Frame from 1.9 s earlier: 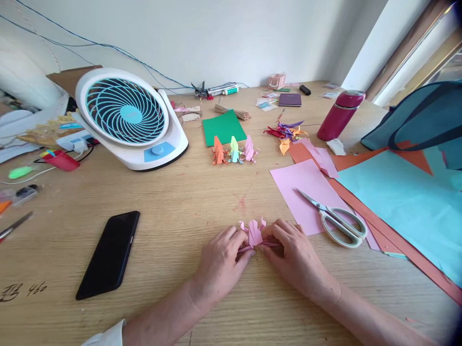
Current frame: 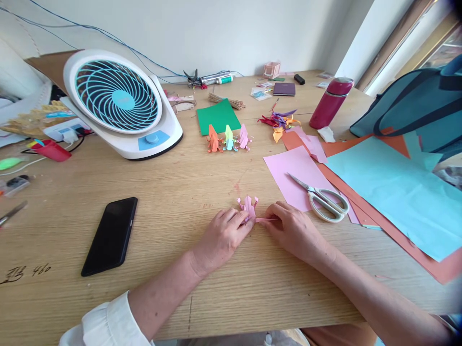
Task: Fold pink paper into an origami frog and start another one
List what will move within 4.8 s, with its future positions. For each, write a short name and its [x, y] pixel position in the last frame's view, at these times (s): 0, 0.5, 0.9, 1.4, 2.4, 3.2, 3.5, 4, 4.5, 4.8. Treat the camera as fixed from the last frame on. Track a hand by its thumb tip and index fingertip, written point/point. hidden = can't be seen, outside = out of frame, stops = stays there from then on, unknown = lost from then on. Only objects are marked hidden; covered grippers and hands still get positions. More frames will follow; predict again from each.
right hand: [263, 219]/[270, 224] [271, 217]/[266, 212] [272, 217]/[266, 212] [271, 217]/[265, 210] [272, 217]/[266, 207] [272, 217]/[266, 207] [271, 217]/[263, 210] [272, 231]/[260, 225] [274, 234]/[261, 229] [276, 234]/[264, 231]

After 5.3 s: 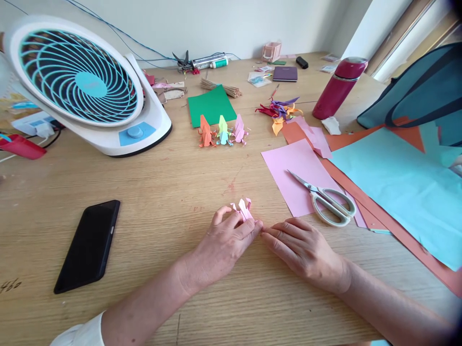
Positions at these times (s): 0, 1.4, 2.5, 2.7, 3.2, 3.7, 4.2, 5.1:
pink origami frog: [244, 210] [251, 208] [240, 221] [240, 227] [235, 225] stops
left hand: [245, 236]/[262, 225] [249, 241]/[266, 240] [261, 233]/[257, 238] [263, 236]/[257, 249] [261, 232]/[257, 239] [262, 232]/[257, 242] [263, 234]/[257, 247] [261, 232]/[258, 240]
right hand: [276, 246]/[258, 239] [269, 227]/[272, 239] [259, 245]/[266, 247] [259, 245]/[267, 250] [266, 239]/[265, 244] [269, 236]/[263, 240] [269, 240]/[267, 248] [260, 238]/[256, 235]

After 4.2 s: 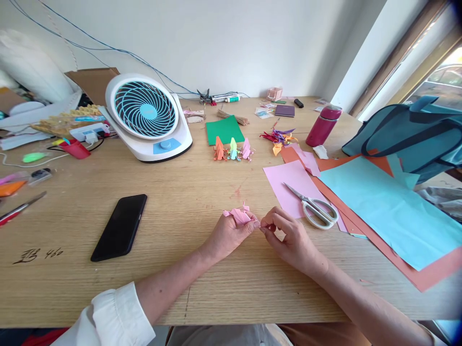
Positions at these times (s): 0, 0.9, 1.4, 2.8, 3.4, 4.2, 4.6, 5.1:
pink origami frog: [240, 216] [241, 217] [242, 217] [239, 222] [239, 225] [241, 209] [244, 209] [250, 209]
left hand: [261, 220]/[256, 232] [260, 220]/[258, 228] [260, 220]/[257, 228] [262, 222]/[258, 226] [259, 225]/[256, 231] [256, 216]/[254, 213] [259, 220]/[247, 216] [256, 220]/[245, 200]
right hand: [266, 228]/[264, 233] [259, 227]/[256, 226] [262, 226]/[263, 231] [262, 228]/[264, 235] [259, 230]/[263, 239] [262, 219]/[267, 232] [268, 213]/[268, 225] [260, 228]/[257, 223]

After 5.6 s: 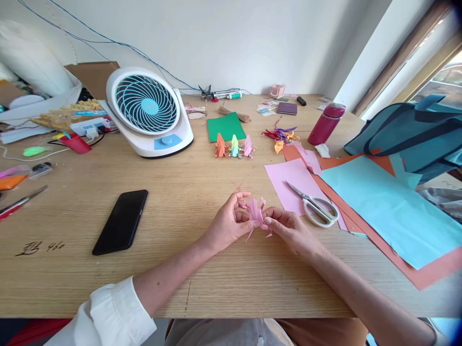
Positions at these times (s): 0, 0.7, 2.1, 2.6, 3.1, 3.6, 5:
pink origami frog: [256, 211] [266, 208] [261, 206] [265, 208] [268, 209] [274, 206] [275, 207]
left hand: [263, 222]/[250, 198] [261, 224]/[260, 228] [252, 220]/[250, 222] [245, 217]/[248, 221] [244, 214]/[247, 219] [248, 219]/[258, 212] [250, 219]/[253, 221]
right hand: [263, 219]/[262, 226] [264, 216]/[265, 223] [251, 218]/[263, 223] [248, 216]/[267, 224] [250, 216]/[257, 223] [260, 211]/[264, 217] [253, 210]/[266, 219]

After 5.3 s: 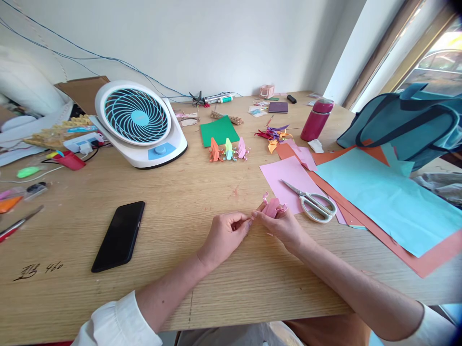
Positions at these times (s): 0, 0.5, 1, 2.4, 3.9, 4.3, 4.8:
pink origami frog: [272, 208] [271, 213] [268, 220] [262, 212] [254, 213] [244, 201] [242, 202]
left hand: [253, 220]/[251, 232] [252, 221]/[248, 226] [254, 227]/[245, 231] [250, 228]/[241, 235] [253, 226]/[244, 232] [243, 213]/[236, 222] [239, 212]/[235, 218]
right hand: [250, 213]/[262, 220] [249, 216]/[255, 227] [247, 222]/[254, 229] [251, 214]/[256, 223] [256, 207]/[253, 215] [254, 215]/[256, 220] [253, 213]/[257, 215]

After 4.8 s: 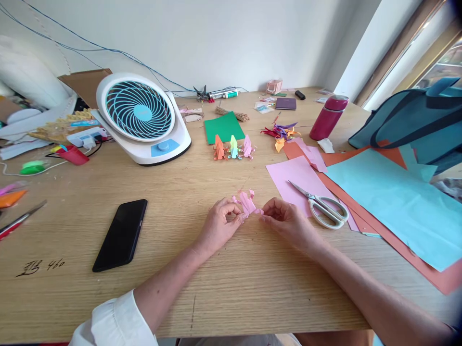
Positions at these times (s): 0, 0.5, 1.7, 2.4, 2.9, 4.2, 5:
pink origami frog: [248, 204] [247, 206] [250, 209] [249, 205] [247, 189] [239, 173] [240, 175]
left hand: [245, 214]/[240, 221] [245, 217]/[242, 222] [237, 238]/[248, 226] [236, 240]/[245, 221] [238, 221]/[244, 204] [236, 198]/[238, 185] [236, 200]/[237, 190]
right hand: [260, 217]/[263, 218] [261, 214]/[263, 212] [269, 235]/[260, 232] [268, 233]/[258, 221] [261, 215]/[255, 206] [253, 193]/[250, 187] [254, 196]/[248, 189]

